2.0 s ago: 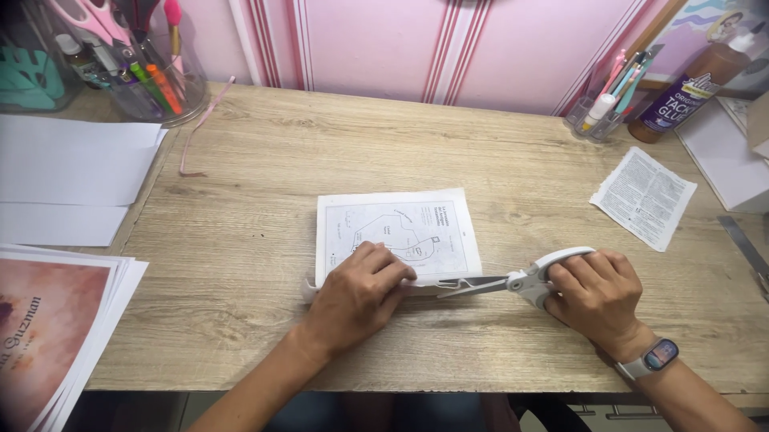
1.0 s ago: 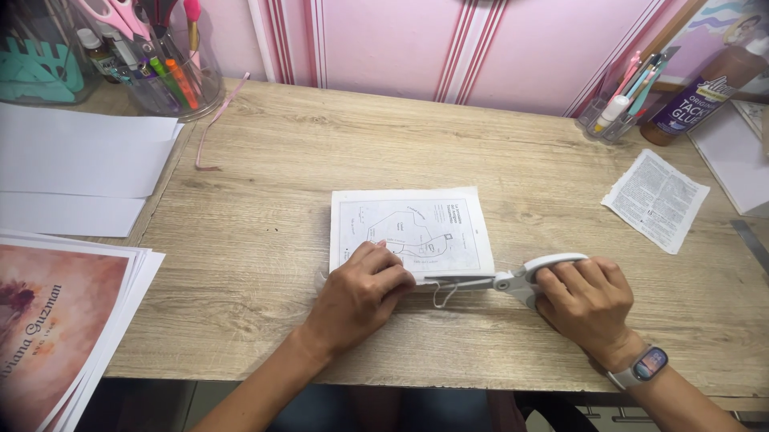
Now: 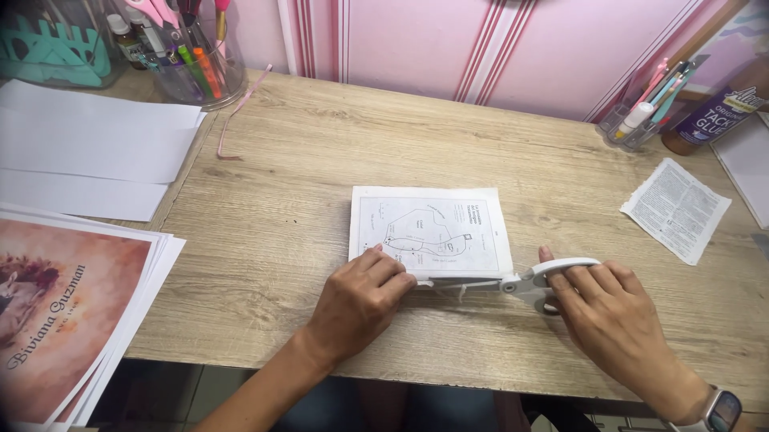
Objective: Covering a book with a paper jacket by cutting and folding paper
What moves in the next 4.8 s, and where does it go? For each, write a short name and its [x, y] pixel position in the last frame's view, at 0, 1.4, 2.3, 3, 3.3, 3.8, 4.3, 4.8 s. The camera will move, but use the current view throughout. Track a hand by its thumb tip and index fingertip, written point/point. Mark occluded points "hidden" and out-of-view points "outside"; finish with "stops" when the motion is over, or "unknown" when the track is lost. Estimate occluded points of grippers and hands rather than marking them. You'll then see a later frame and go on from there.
white-handled scissors: [517, 286] [488, 285] [468, 284] [450, 284] [437, 283] [421, 286] [520, 294] [582, 250]
thin stringy binding strip: [439, 283] [415, 284] [402, 284] [386, 284] [378, 286] [374, 289] [373, 316] [373, 316]
left hand: [394, 271]/[404, 285] [376, 283]/[377, 286] [354, 280]/[354, 282] [350, 288]/[347, 279] [348, 287]/[343, 280] [341, 287]/[337, 280] [337, 290]/[328, 252] [359, 293]/[358, 228]
right hand: [545, 298]/[539, 250] [512, 298]/[513, 249] [515, 285]/[494, 248] [473, 299]/[477, 248] [474, 291]/[465, 247] [472, 284]/[449, 250] [534, 333]/[539, 306] [535, 283]/[542, 278]

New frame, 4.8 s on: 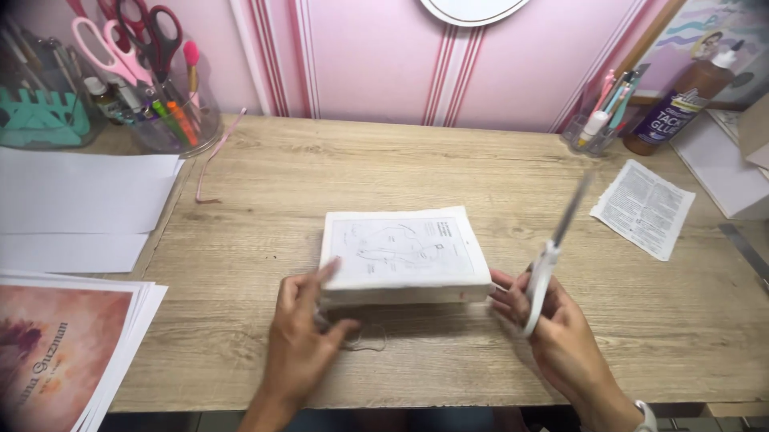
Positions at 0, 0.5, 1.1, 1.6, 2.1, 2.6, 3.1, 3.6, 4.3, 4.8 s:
white-handled scissors: [547, 259] [550, 220] [526, 273] [542, 328] [517, 395] [450, 268] [449, 257] [550, 390] [521, 368] [510, 362]
thick coverless book: [402, 254] [408, 247] [371, 295] [362, 306] [362, 306] [353, 294] [353, 305] stops
left hand: [341, 322]/[333, 258] [358, 277]/[358, 234] [375, 216]/[368, 217] [429, 302]/[440, 281] [439, 313]/[444, 296] [422, 331]/[408, 288] [406, 325]/[411, 281] [443, 318]/[446, 308] [456, 309]/[452, 307] [455, 309]/[452, 308]
right hand: [507, 296]/[513, 290] [503, 263]/[513, 246] [505, 314]/[488, 297] [534, 389]/[535, 356] [528, 415]/[533, 407] [424, 305]/[442, 287] [434, 297]/[447, 286] outside/[558, 394] [531, 426]/[567, 413] [518, 420]/[556, 407]

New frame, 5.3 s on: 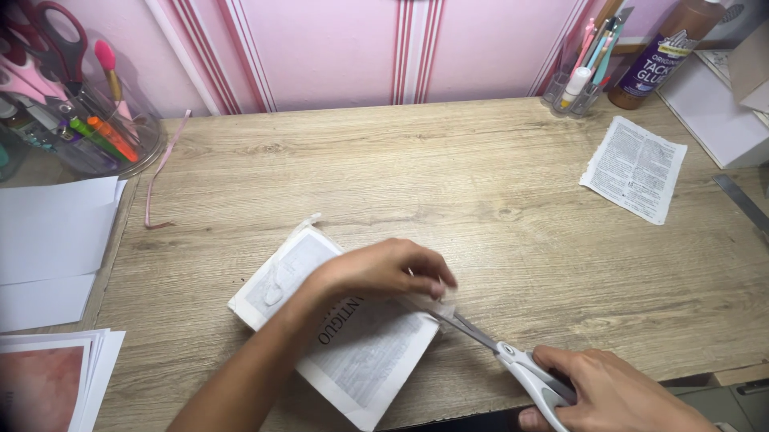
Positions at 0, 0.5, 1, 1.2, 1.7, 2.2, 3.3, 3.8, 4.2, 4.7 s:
white-handled scissors: [514, 358] [486, 347] [487, 346] [483, 345] [472, 338] [462, 332] [450, 320] [429, 305] [429, 304] [420, 297]
left hand: [441, 291]/[449, 287] [372, 329]/[369, 298] [374, 332]/[392, 280] [375, 332]/[384, 284] [374, 334]/[379, 274] [373, 334]/[376, 272] [376, 335]/[347, 242] [375, 338]/[329, 238] stops
right hand: [519, 423]/[550, 398] [496, 407]/[535, 385] [495, 406]/[531, 387] [489, 405]/[525, 386] [480, 397]/[515, 378] [465, 387]/[509, 372] [473, 367]/[479, 365] [477, 335]/[474, 341] [473, 338]/[476, 336] [459, 327]/[463, 325]

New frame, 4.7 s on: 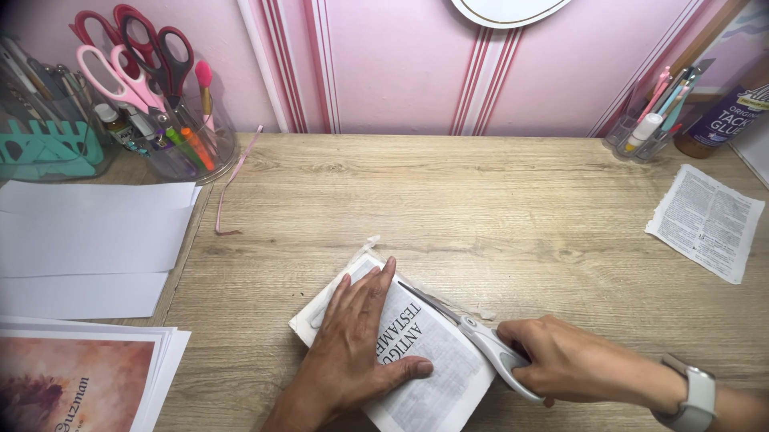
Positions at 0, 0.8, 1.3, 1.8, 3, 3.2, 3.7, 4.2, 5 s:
white-handled scissors: [478, 332] [476, 332] [477, 333] [518, 323] [558, 322] [547, 323] [534, 325] stops
thick coverless book: [394, 347] [399, 348] [398, 348] [399, 343] [489, 387] stops
thin ragged paper strip: [469, 312] [469, 312] [469, 312] [469, 312] [466, 296] [461, 286] [446, 280] [446, 279] [439, 289]
left hand: [433, 368]/[390, 262] [409, 328]/[396, 272] [411, 326]/[392, 266] [376, 265]/[361, 235] [445, 335]/[439, 337] [438, 329]/[434, 329] [436, 328]/[434, 327] [433, 336]/[432, 308] [436, 331]/[430, 301]
right hand: [520, 370]/[524, 368] [513, 379]/[521, 386] [504, 374]/[525, 386] [529, 385]/[524, 382] [606, 377]/[616, 329] [600, 368]/[605, 323] [595, 345]/[587, 337] [594, 331]/[581, 332] [578, 371]/[585, 331]

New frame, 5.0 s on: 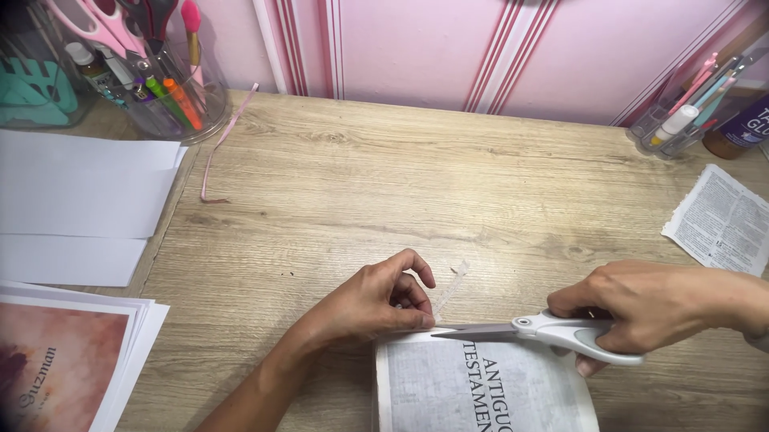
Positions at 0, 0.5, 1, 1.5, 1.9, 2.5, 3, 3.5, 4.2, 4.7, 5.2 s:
white-handled scissors: [533, 326] [521, 325] [509, 324] [501, 327] [493, 325] [493, 324] [481, 324] [471, 321] [548, 292] [610, 324] [560, 246]
thick coverless book: [483, 385] [483, 385] [483, 385] [483, 385] [483, 385] [483, 385] [483, 385] [483, 385] [483, 385] [490, 401] [521, 372]
thin ragged paper strip: [446, 294] [444, 293] [440, 293] [436, 299] [435, 298] [432, 300] [434, 301] [436, 299] [437, 312] stops
left hand: [431, 324]/[427, 291] [432, 323]/[424, 288] [427, 324]/[417, 288] [399, 328]/[398, 292] [402, 329]/[398, 290] [376, 331]/[383, 291] [379, 331]/[384, 288] [381, 331]/[384, 288] [351, 312]/[370, 298] [366, 341]/[377, 328] [398, 352]/[402, 341]
right hand: [578, 376]/[590, 335] [571, 364]/[576, 339] [557, 366]/[566, 334] [546, 374]/[562, 336] [533, 375]/[540, 344] [537, 372]/[538, 350] [529, 360]/[533, 340] [519, 359]/[526, 334] [578, 360]/[609, 333] [594, 385]/[589, 371] [567, 304]/[562, 279]

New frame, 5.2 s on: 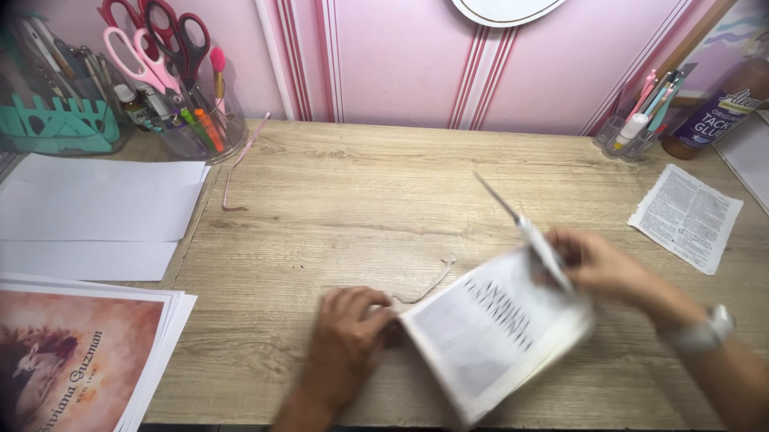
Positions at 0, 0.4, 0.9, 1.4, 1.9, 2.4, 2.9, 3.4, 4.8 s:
white-handled scissors: [531, 234] [529, 259] [464, 300] [450, 227] [475, 260] [494, 280] [491, 276] [491, 264] [585, 238]
thick coverless book: [495, 330] [522, 289] [522, 289] [522, 289] [522, 289] [522, 289] [522, 289] [522, 289] [506, 313]
thin ragged paper strip: [423, 293] [435, 289] [430, 293] [423, 322] [419, 327] [416, 324] [417, 324] [420, 321] [452, 257]
left hand: [392, 325]/[395, 316] [425, 342]/[430, 315] [425, 334]/[429, 323] [421, 330]/[424, 326] [415, 328]/[420, 327] [408, 327]/[418, 321] [407, 323]/[420, 318] [409, 322]/[419, 321] [463, 228]/[465, 223]
right hand: [540, 283]/[535, 263] [588, 270]/[563, 256] [498, 253]/[520, 286] [442, 264]/[451, 243] [439, 307]/[488, 294] [473, 327]/[506, 330] [476, 324]/[503, 334] [464, 315]/[498, 319] [563, 286]/[576, 278]

